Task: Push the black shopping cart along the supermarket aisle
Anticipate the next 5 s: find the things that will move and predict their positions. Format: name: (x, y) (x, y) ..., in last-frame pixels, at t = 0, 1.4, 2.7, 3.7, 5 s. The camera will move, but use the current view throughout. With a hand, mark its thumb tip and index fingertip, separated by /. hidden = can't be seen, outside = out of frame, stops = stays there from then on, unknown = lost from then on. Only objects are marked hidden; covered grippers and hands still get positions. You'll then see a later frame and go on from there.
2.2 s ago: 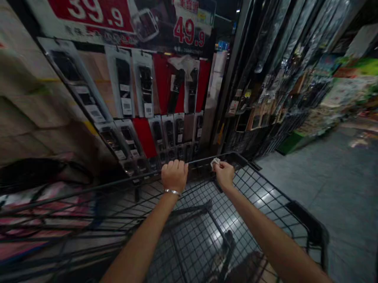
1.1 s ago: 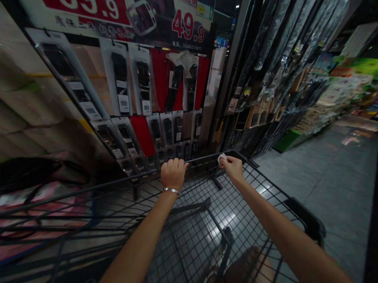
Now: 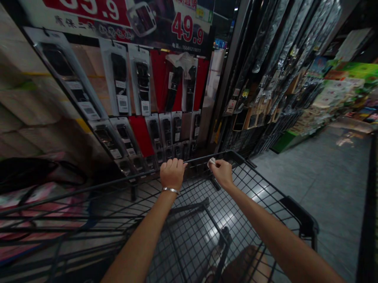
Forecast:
crumpled white tissue: (211, 163) (198, 163) (190, 166) (197, 163) (203, 162)
left hand: (186, 163)/(182, 166) (187, 167)/(182, 166) (184, 171)/(182, 166) stops
right hand: (209, 161)/(210, 168) (198, 164)/(197, 162) (190, 168)/(189, 171) (198, 163)/(194, 165) (203, 162)/(202, 165)

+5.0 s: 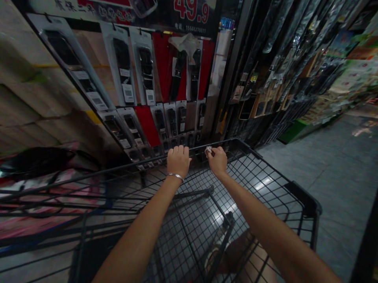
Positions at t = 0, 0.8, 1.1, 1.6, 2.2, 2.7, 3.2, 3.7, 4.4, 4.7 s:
crumpled white tissue: (209, 150) (215, 152) (215, 147) (213, 150) (217, 154) (218, 147) (219, 154) (221, 147) (225, 150) (223, 146)
right hand: (208, 150)/(207, 153) (216, 153)/(216, 155) (215, 146)/(214, 147) (212, 147)/(211, 149) (218, 153)/(217, 156) (218, 145)/(216, 149) (218, 152)/(217, 157) (220, 144)/(219, 145) (225, 147)/(222, 150) (224, 142)/(222, 143)

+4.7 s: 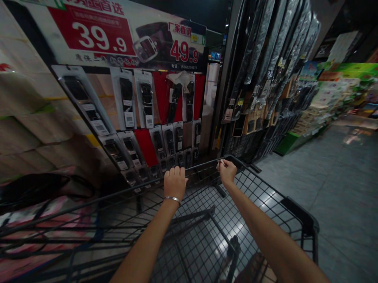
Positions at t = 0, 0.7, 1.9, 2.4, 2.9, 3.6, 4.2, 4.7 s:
crumpled white tissue: (220, 164) (209, 184) (210, 176) (212, 185) (210, 180) (207, 172) (203, 186) (202, 177)
right hand: (220, 160)/(219, 160) (208, 180)/(208, 184) (209, 173)/(214, 173) (210, 182)/(214, 183) unknown

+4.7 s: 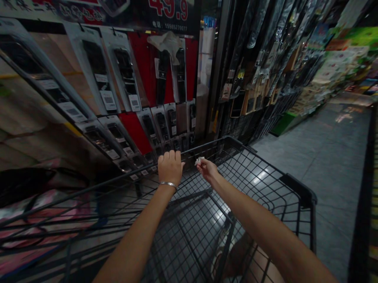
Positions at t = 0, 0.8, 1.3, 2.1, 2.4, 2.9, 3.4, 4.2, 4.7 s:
crumpled white tissue: (199, 162) (194, 170) (196, 170) (194, 163) (194, 162) (194, 167) (185, 166) (188, 173) (177, 171)
right hand: (199, 161)/(201, 159) (193, 169)/(197, 168) (194, 168)/(199, 168) (193, 163)/(197, 162) (195, 164)/(196, 160) (193, 166)/(195, 161) (182, 169)/(186, 164) (185, 173)/(185, 173) (173, 170)/(177, 169)

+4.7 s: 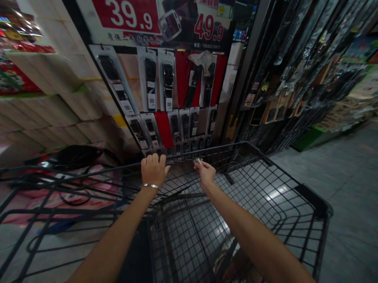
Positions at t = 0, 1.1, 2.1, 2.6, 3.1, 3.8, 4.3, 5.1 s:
crumpled white tissue: (198, 163) (199, 170) (197, 170) (198, 171) (194, 170) (188, 168) (190, 172) (190, 176)
right hand: (195, 162)/(198, 161) (198, 169)/(201, 169) (195, 170)/(198, 171) (195, 168)/(197, 174) unknown

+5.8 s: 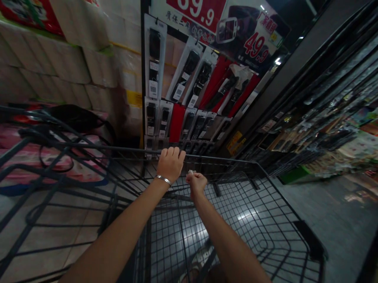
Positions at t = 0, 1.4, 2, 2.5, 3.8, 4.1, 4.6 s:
crumpled white tissue: (191, 175) (187, 171) (184, 176) (185, 179) (193, 164) (194, 161) (201, 166)
left hand: (181, 161)/(183, 157) (181, 160)/(181, 156) (181, 160)/(181, 156) (182, 161)/(182, 156) (189, 153)/(189, 147) (191, 149)/(191, 145) (192, 148)/(192, 143)
right hand: (188, 172)/(190, 176) (185, 173)/(189, 172) (182, 175)/(184, 176) (184, 180)/(185, 182) (194, 162)/(194, 164) (195, 160)/(195, 161) (201, 165)/(202, 167)

